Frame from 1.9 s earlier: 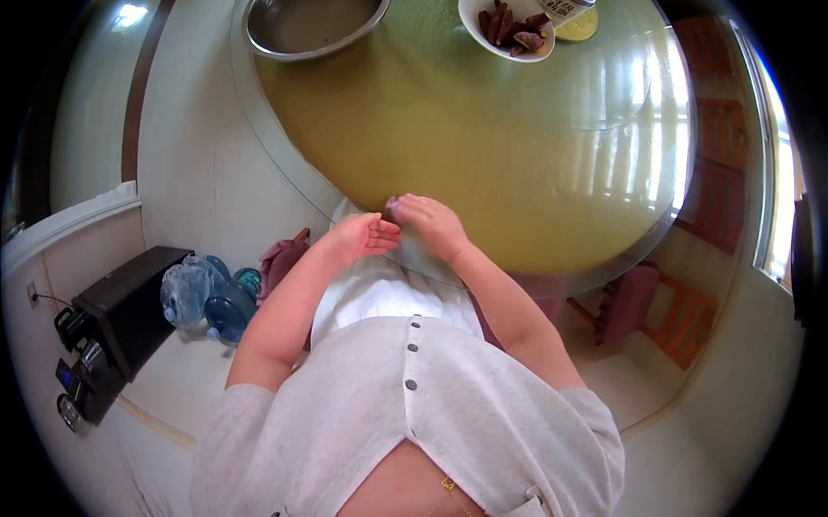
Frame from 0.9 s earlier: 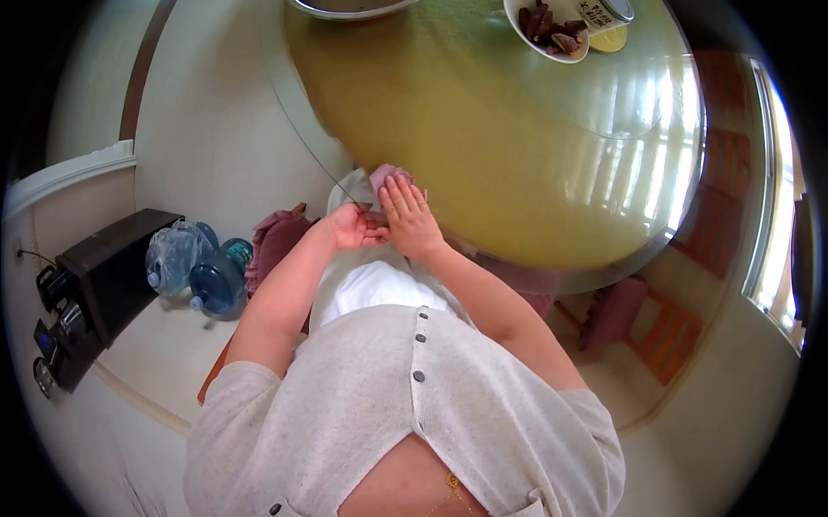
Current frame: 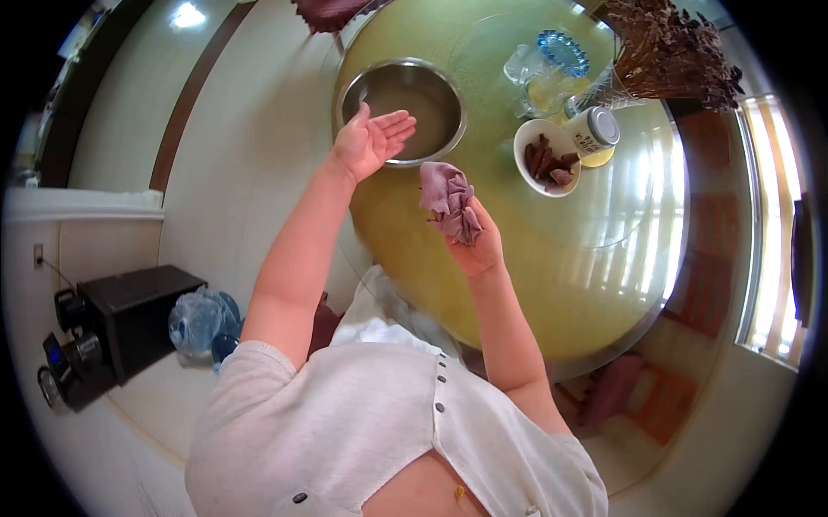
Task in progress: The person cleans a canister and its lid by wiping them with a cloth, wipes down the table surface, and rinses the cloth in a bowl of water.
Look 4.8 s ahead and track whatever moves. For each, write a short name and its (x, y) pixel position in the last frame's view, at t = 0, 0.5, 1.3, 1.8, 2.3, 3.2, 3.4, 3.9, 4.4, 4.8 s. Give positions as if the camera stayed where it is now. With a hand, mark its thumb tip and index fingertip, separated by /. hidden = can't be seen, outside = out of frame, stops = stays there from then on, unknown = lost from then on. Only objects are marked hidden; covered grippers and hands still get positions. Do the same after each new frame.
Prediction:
pink cleaning cloth: (448, 202) (415, 118) (383, 121) hidden hidden (411, 103) (414, 113) (471, 263) (456, 259) (480, 259)
left hand: (369, 107)/(409, 113) (386, 94)/(391, 105) (383, 108)/(390, 108) (393, 102)/(405, 110) (383, 95)/(401, 99) (382, 97)/(378, 95) (387, 98)/(387, 95) (435, 238)/(439, 237) (424, 243)/(407, 242) (435, 237)/(426, 239)
right hand: (468, 198)/(451, 180) (414, 109)/(420, 108) (378, 114)/(383, 117) (399, 99)/(399, 111) (400, 96)/(395, 109) (441, 103)/(449, 89) (458, 125)/(462, 100) (511, 280)/(515, 251) (498, 255)/(505, 255) (527, 269)/(530, 264)

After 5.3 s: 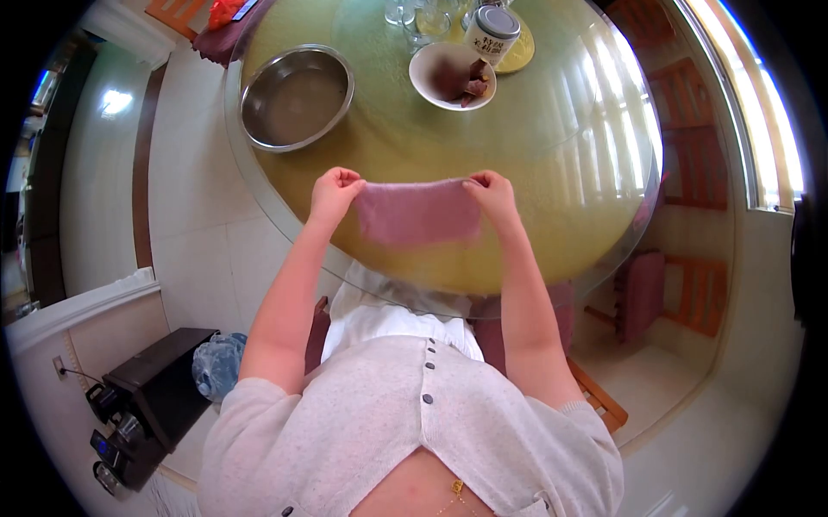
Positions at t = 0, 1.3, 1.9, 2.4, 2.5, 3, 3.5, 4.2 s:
pink cleaning cloth: (417, 212) (375, 189) (469, 235) (364, 230) (381, 252) (471, 151) (411, 220) (362, 296)
left hand: (364, 186)/(359, 184) (345, 185)/(348, 184) (354, 199)/(354, 195) (347, 200)/(348, 193) (357, 209)/(355, 196) (367, 226)/(362, 204) (365, 266)/(376, 278) (361, 289)/(376, 295)
right hand: (464, 193)/(468, 186) (368, 205)/(369, 176) (452, 243)/(481, 220) (357, 254)/(359, 217) (379, 279)/(379, 245) (457, 164)/(478, 142) (420, 233)/(411, 209) (375, 303)/(365, 290)

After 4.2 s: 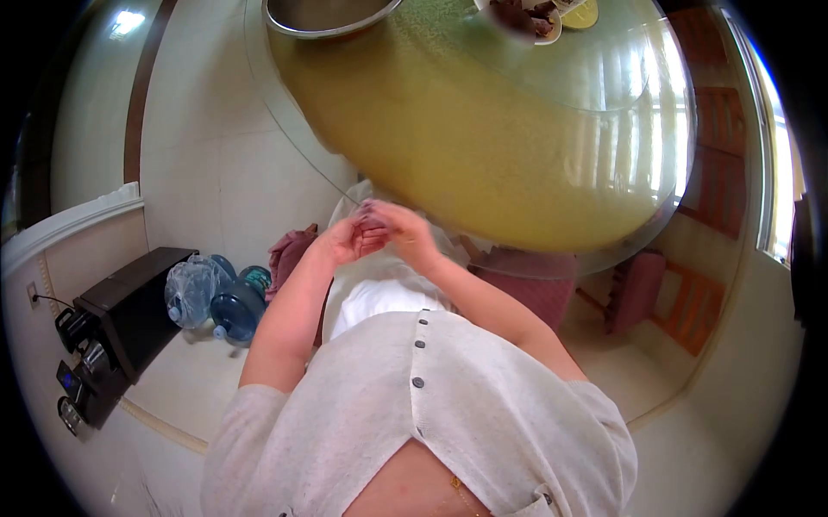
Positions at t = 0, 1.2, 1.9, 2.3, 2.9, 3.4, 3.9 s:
pink cleaning cloth: (370, 217) (361, 41) outside outside (341, 9) outside (335, 4)
left hand: (365, 213)/(382, 223) (292, 54)/(320, 60) outside outside (324, 24)/(323, 6) outside outside
right hand: (384, 228)/(374, 211) (378, 20)/(349, 17) outside outside outside outside outside

